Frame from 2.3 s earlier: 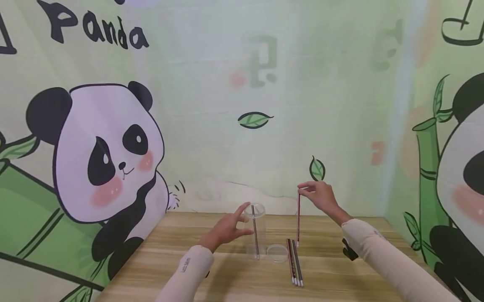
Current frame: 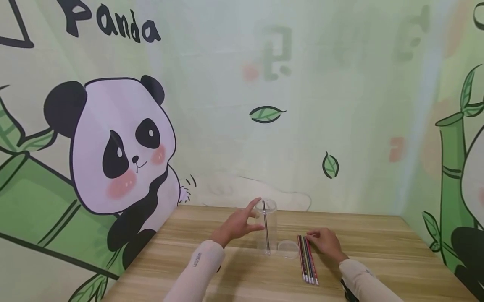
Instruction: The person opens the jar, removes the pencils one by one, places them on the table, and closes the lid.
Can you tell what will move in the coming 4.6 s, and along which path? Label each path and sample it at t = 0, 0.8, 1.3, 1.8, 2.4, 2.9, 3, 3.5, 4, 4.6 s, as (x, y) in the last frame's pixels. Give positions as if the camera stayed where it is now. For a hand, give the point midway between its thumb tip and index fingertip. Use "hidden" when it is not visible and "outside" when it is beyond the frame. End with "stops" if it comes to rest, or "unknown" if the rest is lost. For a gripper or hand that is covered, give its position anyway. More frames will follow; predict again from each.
dark striped pencil: (266, 227) (266, 227) (266, 227) (266, 227) (266, 227) (266, 228) (266, 228) (266, 228) (267, 219) (271, 204)
right hand: (299, 229) (299, 214) (289, 197) (274, 191) (260, 198) (259, 199) (259, 200) (260, 199) (262, 190) (268, 176)

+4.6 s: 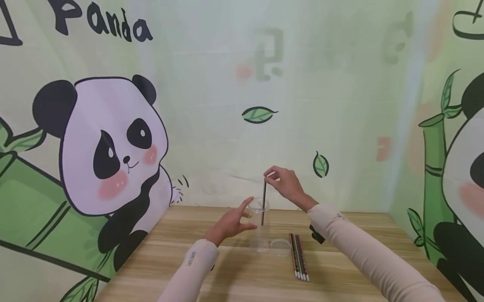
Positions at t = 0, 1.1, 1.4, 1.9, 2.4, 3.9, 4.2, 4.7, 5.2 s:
dark striped pencil: (264, 203) (275, 184) (279, 183) (296, 191) (312, 220) (305, 256) stops
right hand: (260, 175) (277, 158) (282, 156) (292, 161) (304, 188) (294, 225) (294, 226) (294, 228) (291, 224)

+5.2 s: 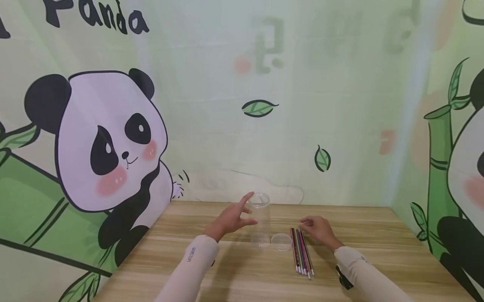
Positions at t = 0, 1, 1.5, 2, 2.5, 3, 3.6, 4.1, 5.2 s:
clear plastic jar lid: (281, 242) (282, 241) (282, 234) (282, 196) (265, 194) (261, 197) stops
right hand: (293, 219) (274, 232) (274, 226) (273, 193) (259, 190) (254, 194) (252, 195) (253, 194) (256, 194)

